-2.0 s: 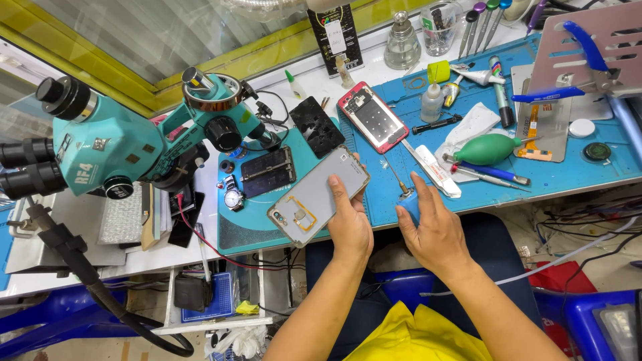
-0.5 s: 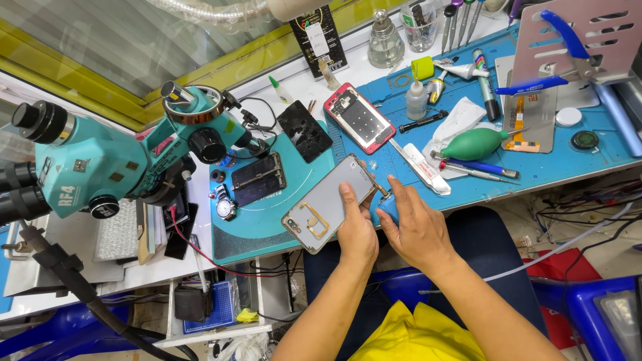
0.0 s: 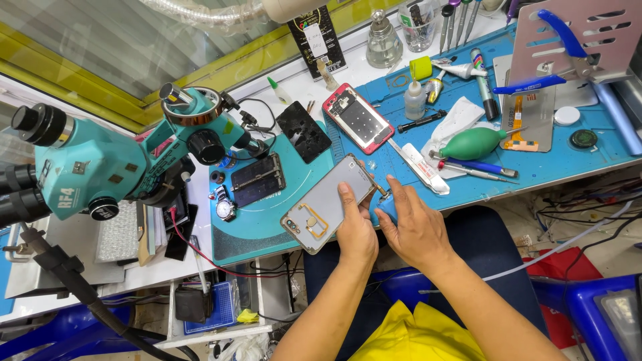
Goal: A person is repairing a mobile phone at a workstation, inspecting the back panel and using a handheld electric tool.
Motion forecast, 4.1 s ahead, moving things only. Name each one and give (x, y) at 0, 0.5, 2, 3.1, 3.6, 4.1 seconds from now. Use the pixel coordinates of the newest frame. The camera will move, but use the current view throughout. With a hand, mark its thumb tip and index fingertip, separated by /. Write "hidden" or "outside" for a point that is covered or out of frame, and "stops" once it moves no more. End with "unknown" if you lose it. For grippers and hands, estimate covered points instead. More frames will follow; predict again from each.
gray phone back panel: (327, 204) (316, 206) (314, 185) (367, 211) (353, 202) (326, 204)
blue handheld electric rotary tool: (390, 208) (404, 204) (411, 214) (388, 190) hidden hidden
left hand: (341, 181)/(350, 171) (320, 175)/(342, 180) (321, 181)/(337, 181) (353, 197)/(375, 181) (345, 199)/(341, 188) (321, 203)/(322, 179)
right hand: (378, 212)/(389, 177) (391, 201)/(403, 170) (398, 220)/(400, 186) (408, 229)/(393, 176) (338, 319)/(313, 275) (400, 240)/(413, 212)

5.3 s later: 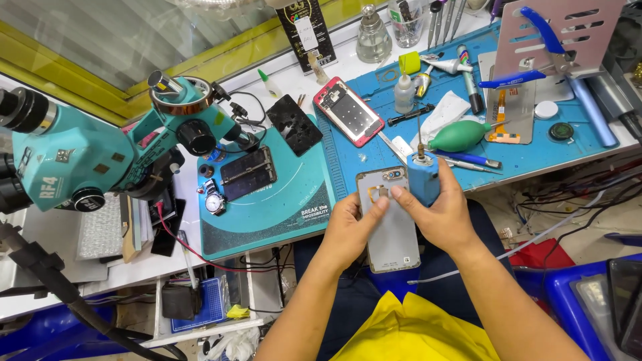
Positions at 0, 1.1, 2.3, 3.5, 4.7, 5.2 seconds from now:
gray phone back panel: (388, 221) (357, 197) (349, 196) (379, 223) (313, 172) (317, 174)
blue handheld electric rotary tool: (423, 178) (406, 205) (400, 207) (434, 181) (397, 205) (394, 204)
left hand: (391, 197)/(385, 206) (354, 180)/(357, 169) (347, 178)/(347, 168) (370, 246)/(371, 202) (338, 176)/(313, 172) (340, 179)/(314, 173)
right hand: (389, 191)/(411, 169) (389, 215)/(413, 190) (385, 218)/(407, 193) (416, 203)/(426, 177) (381, 216)/(398, 187) (381, 215)/(397, 186)

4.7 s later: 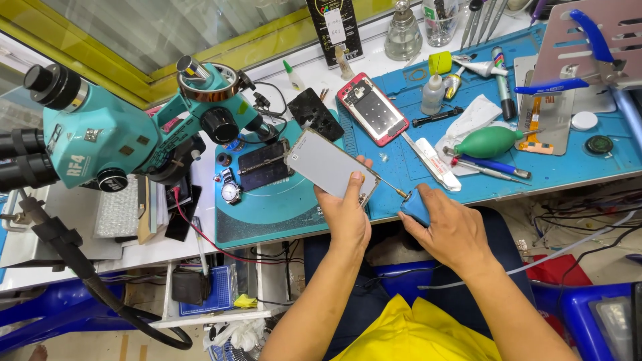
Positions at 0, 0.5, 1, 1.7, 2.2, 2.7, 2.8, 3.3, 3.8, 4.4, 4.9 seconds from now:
gray phone back panel: (332, 167) (336, 170) (339, 172) (320, 171) (320, 171) (320, 171) (320, 171) (320, 171) (320, 171) (316, 185) (321, 167)
blue handheld electric rotary tool: (417, 208) (414, 206) (414, 207) (419, 203) (342, 182) (362, 199) (364, 196) (349, 205) (441, 180) (431, 190) (406, 203)
left hand: (359, 174)/(333, 168) (362, 176)/(334, 169) (366, 178)/(338, 171) (334, 189)/(339, 181) (366, 174)/(353, 164) (338, 185)/(383, 175) (344, 184)/(381, 165) (324, 194)/(367, 172) (407, 220)/(400, 177) (326, 197)/(292, 170) (319, 161)/(335, 170)
right hand: (400, 218)/(420, 189) (400, 216)/(418, 188) (398, 216)/(418, 188) (419, 203)/(428, 164) (413, 311)/(422, 302) outside outside outside (454, 179)/(411, 167) (438, 185)/(431, 152) (391, 206)/(404, 177)

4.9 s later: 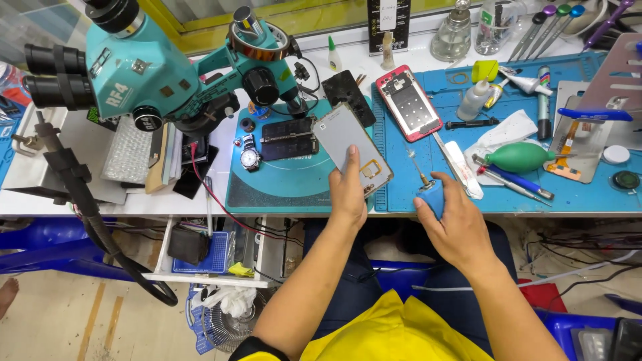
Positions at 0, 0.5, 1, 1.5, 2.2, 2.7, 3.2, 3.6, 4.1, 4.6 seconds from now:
gray phone back panel: (352, 149) (360, 157) (360, 158) (361, 159) (359, 160) (359, 158) (359, 159) (360, 157) (362, 167) (364, 168)
blue handheld electric rotary tool: (432, 201) (420, 199) (417, 197) (417, 196) (416, 199) (426, 195) (418, 198) (424, 192) (418, 195) (415, 194)
left hand: (356, 142)/(366, 156) (361, 152)/(379, 176) (363, 153)/(381, 175) (363, 154)/(380, 177) (361, 157)/(378, 176) (361, 156)/(378, 177) (360, 157)/(377, 177) (372, 149)/(375, 168) (373, 153)/(372, 165) (376, 158)/(373, 167)
right hand: (418, 200)/(434, 175) (404, 203)/(424, 174) (401, 202)/(423, 174) (401, 202)/(424, 173) (401, 203)/(423, 174) (410, 198)/(432, 170) (401, 203)/(423, 174) (406, 195)/(429, 165) (400, 200)/(419, 170) (399, 201)/(418, 172)

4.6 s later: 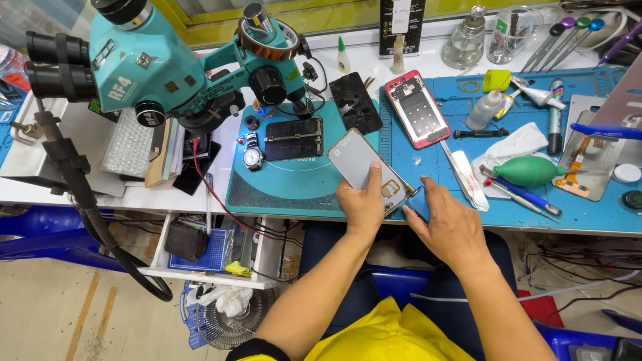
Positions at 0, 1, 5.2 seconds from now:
blue handheld electric rotary tool: (419, 204) (421, 204) (437, 194)
right hand: (402, 209)/(423, 180) (403, 209)/(424, 179) (396, 201)/(411, 174)

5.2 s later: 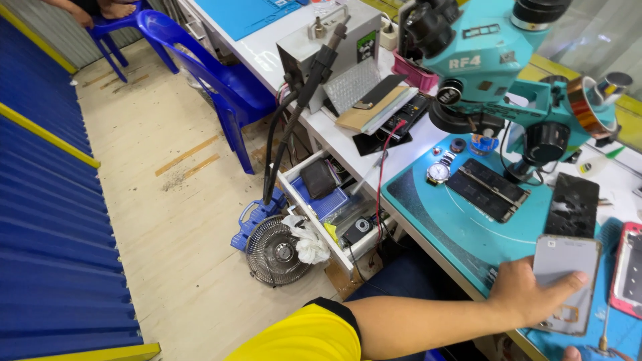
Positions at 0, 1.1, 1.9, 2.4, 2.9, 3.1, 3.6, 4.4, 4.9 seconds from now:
gray phone back panel: (564, 285) (532, 275) (536, 279) (537, 281) (540, 284) (539, 283) (542, 283) (542, 286) (551, 281)
blue handheld electric rotary tool: (600, 356) (570, 355) (568, 355) (566, 352) (566, 351) (566, 352) (570, 355) (566, 351) outside
left hand: (581, 275)/(565, 276) (558, 266)/(540, 270) (552, 267)/(544, 266) (552, 271)/(545, 273) (561, 275)/(542, 283) (562, 276)/(544, 282) (565, 276)/(544, 281) (567, 281)/(547, 286) (575, 275)/(553, 276)
right hand: (545, 319)/(580, 311) (545, 342)/(581, 334) (549, 345)/(587, 339) (546, 343)/(586, 338) (543, 339)/(586, 336) (542, 339)/(586, 336) (546, 343)/(591, 341) (543, 339)/(588, 340) (584, 356)/(618, 359)

